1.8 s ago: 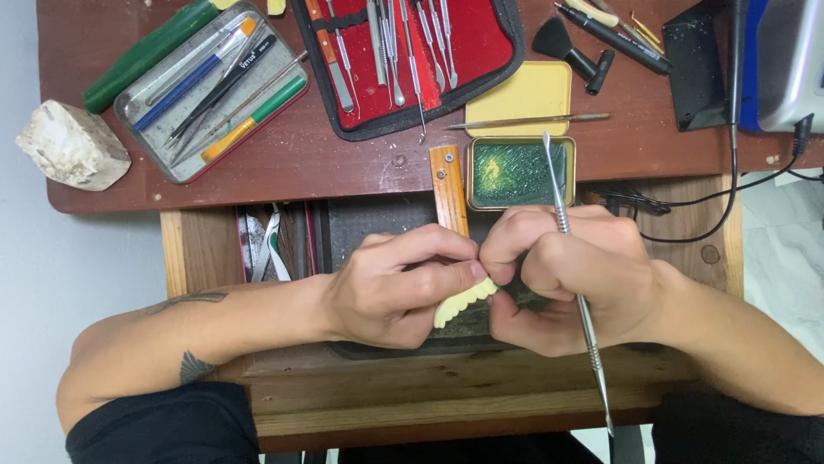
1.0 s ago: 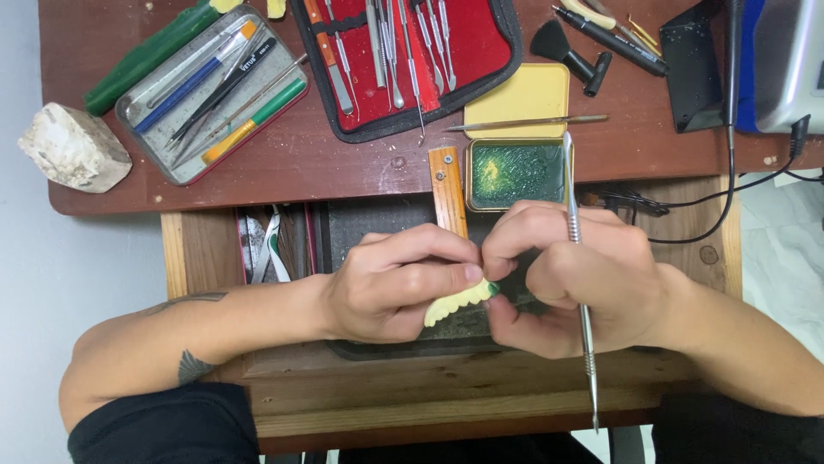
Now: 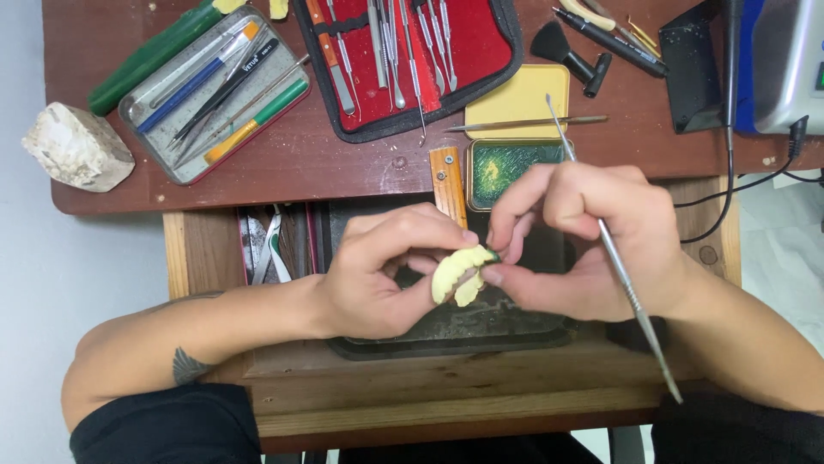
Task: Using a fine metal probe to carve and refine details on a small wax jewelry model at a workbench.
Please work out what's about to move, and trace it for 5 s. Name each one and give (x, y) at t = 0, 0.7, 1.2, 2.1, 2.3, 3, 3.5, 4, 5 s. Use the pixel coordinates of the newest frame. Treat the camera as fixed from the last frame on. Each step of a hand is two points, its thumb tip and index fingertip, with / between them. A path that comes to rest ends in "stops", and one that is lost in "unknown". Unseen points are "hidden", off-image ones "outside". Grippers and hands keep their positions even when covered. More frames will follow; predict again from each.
yellow dental arch cast: (460, 269) (467, 258) (476, 285) (461, 283) (459, 285) (423, 245) (327, 147) (337, 137) (299, 145)
small green wax model: (493, 258) (482, 239) (494, 259) (481, 252) (482, 253) (516, 271) (532, 307) (555, 322) (461, 258)
double-ended metal wax spatula: (612, 251) (605, 232) (585, 260) (616, 262) (621, 264) (671, 250) (696, 263) (692, 251) (586, 248)
left hand: (466, 274)/(471, 240) (467, 271)/(467, 224) (478, 285)/(478, 253) (473, 290)/(462, 253) (469, 289)/(462, 254) (446, 246)/(441, 218) (322, 151)/(316, 134) (337, 138)/(320, 125) (458, 283)/(455, 243)
right hand: (484, 276)/(593, 244) (482, 257)/(571, 216) (486, 273)/(571, 244) (484, 270)/(595, 249) (483, 273)/(596, 249) (522, 287)/(653, 256) (556, 318)/(687, 281) (553, 343)/(676, 267) (479, 262)/(565, 271)

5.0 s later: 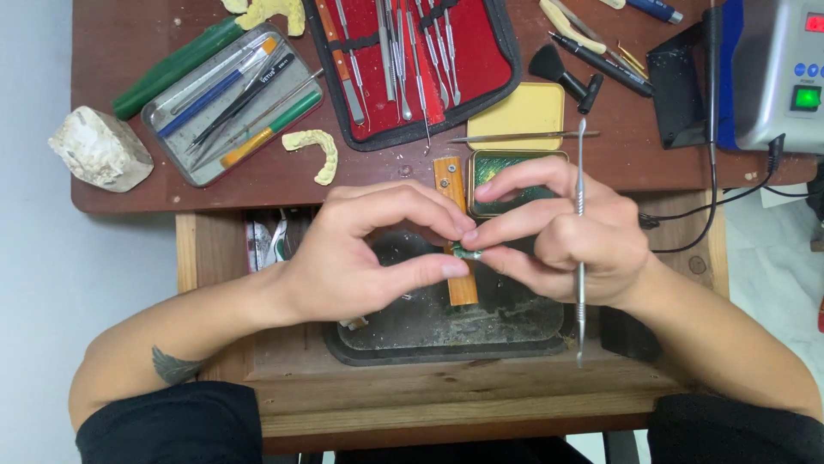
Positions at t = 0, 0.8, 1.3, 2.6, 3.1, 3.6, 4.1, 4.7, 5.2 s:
small green wax model: (465, 251) (443, 276) (442, 286) (427, 234) (433, 207) (596, 131) (513, 242) (508, 253) (505, 252)
fine metal probe: hidden hidden hidden (414, 2) (621, 99) (814, 192) (668, 337) (608, 360) (589, 343)
left hand: (462, 274)/(460, 236) (445, 295)/(462, 277) (441, 304)/(451, 287) (420, 255)/(432, 222) (431, 225)/(425, 196) (594, 180)/(568, 134) (511, 283)/(489, 238) (513, 291)/(472, 257) (508, 288)/(477, 257)
right hand: (482, 255)/(561, 264) (451, 15)/(445, 13) (441, 56)/(434, 56) outside (585, 88)/(596, 54) (764, 212)/(801, 166) (566, 302)/(616, 298) (538, 310)/(559, 297) (537, 304)/(556, 303)

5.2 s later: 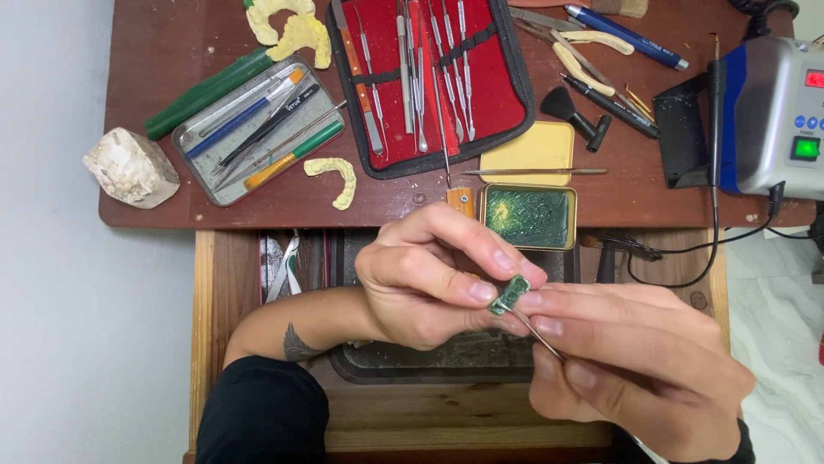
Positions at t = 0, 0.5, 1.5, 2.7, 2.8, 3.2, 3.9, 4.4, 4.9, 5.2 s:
fine metal probe: (586, 383) (563, 359) (561, 357) (561, 355) (561, 354) (561, 357) (605, 390) stops
right hand: (537, 341)/(556, 342) (535, 340)/(550, 328) (540, 349)/(563, 345) (554, 352)/(551, 323) (534, 343)/(570, 354) (533, 347)/(574, 360) (530, 348)/(580, 357) (542, 336)/(590, 350) (539, 343)/(586, 355) (542, 341)/(589, 360)

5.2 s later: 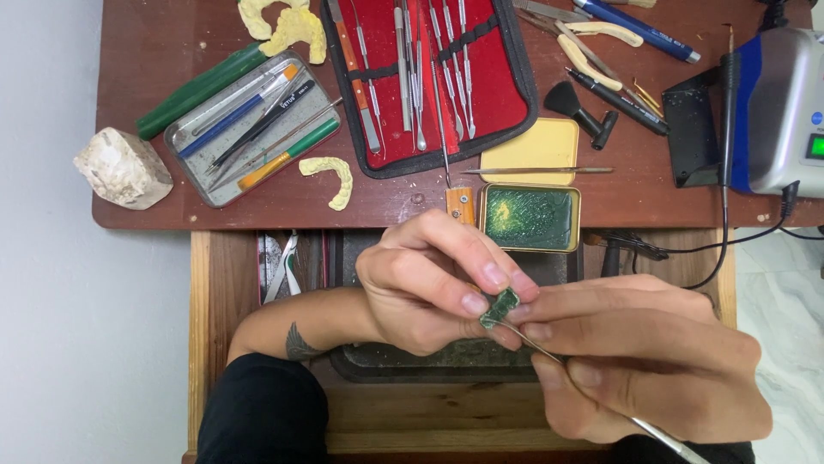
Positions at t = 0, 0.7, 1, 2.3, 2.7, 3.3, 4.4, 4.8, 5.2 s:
fine metal probe: (608, 400) (607, 397) (606, 399) (608, 399) (605, 396) (608, 398) (594, 392) (584, 386) (578, 383)
right hand: (543, 351)/(593, 373) (541, 350)/(586, 365) (538, 347)/(584, 366) (542, 350)/(579, 367) (529, 350)/(583, 372) (538, 350)/(589, 371) (543, 371)/(573, 358) (534, 366)/(577, 374) (526, 356)/(581, 379)

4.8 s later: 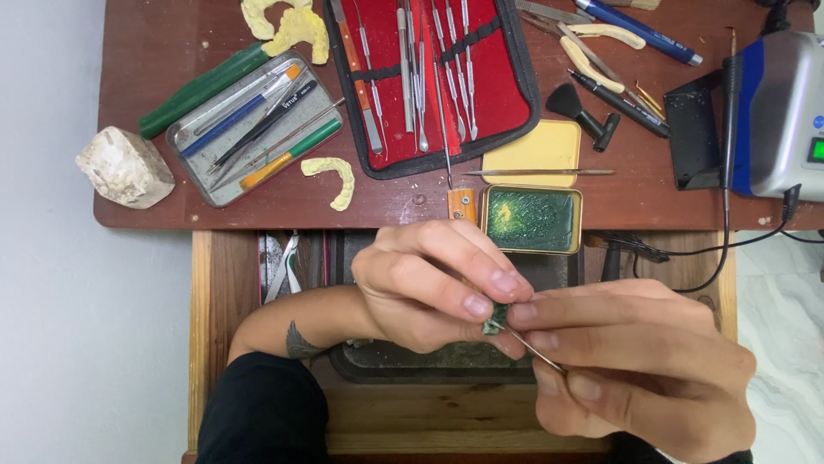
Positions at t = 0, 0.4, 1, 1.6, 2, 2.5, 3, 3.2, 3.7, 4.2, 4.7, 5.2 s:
fine metal probe: (586, 389) (579, 386) (572, 378) (567, 374) (567, 375) (567, 375) (570, 377) (573, 375) (569, 380) (569, 381) (569, 381) (587, 390)
left hand: (514, 345)/(479, 310) (510, 335)/(479, 311) (512, 337)/(479, 311) (508, 332)/(483, 309) (508, 332)/(482, 308) (502, 327)/(481, 311) (500, 324)/(483, 313) (496, 322)/(484, 312) (497, 329)/(480, 313) (501, 336)/(481, 314) (505, 337)/(482, 312) (494, 333)/(480, 313)
right hand: (536, 369)/(579, 378) (527, 359)/(583, 382) (529, 365)/(579, 384) (528, 366)/(584, 386) (533, 364)/(576, 380) (525, 363)/(583, 382) (528, 364)/(587, 384) (537, 341)/(599, 382) (530, 375)/(575, 382) (536, 369)/(565, 383) (521, 376)/(573, 383) (535, 360)/(591, 383)

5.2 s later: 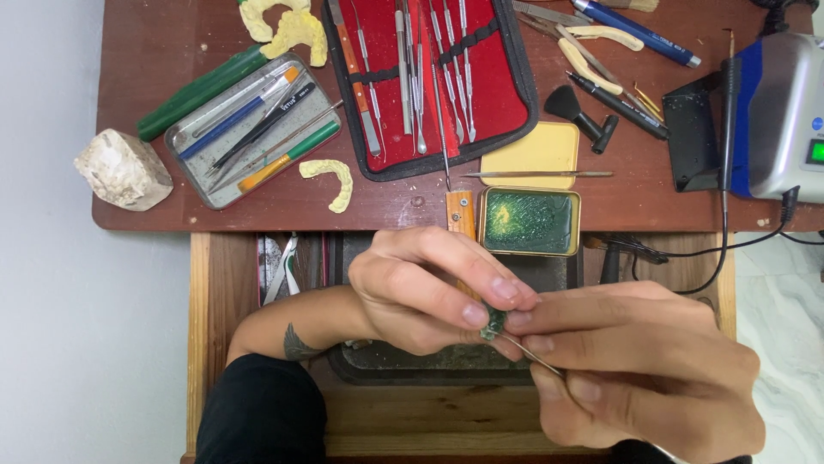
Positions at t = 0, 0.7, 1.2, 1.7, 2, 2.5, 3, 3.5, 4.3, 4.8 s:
small green wax model: (492, 325) (491, 320) (490, 324) (490, 321) (491, 323) (490, 326) (497, 320) (504, 316) stops
fine metal probe: (586, 393) (606, 401) (612, 401) (621, 393) (624, 392) (625, 393) (622, 404) (619, 402) (624, 397) (627, 401)
left hand: (493, 335)/(478, 315) (497, 323)/(475, 318) (494, 321)/(474, 320) (502, 328)/(472, 320) (503, 329)/(474, 323) (500, 332)/(473, 323) (519, 348)/(483, 317) (521, 338)/(488, 309) (520, 346)/(492, 318) (526, 343)/(500, 318)
right hand: (533, 363)/(590, 386) (535, 356)/(587, 371) (539, 362)/(586, 372) (541, 348)/(584, 365) (548, 354)/(593, 364) (551, 354)/(583, 363) (552, 353)/(622, 383) (547, 355)/(609, 381) (570, 367)/(605, 376) (566, 364)/(613, 381)

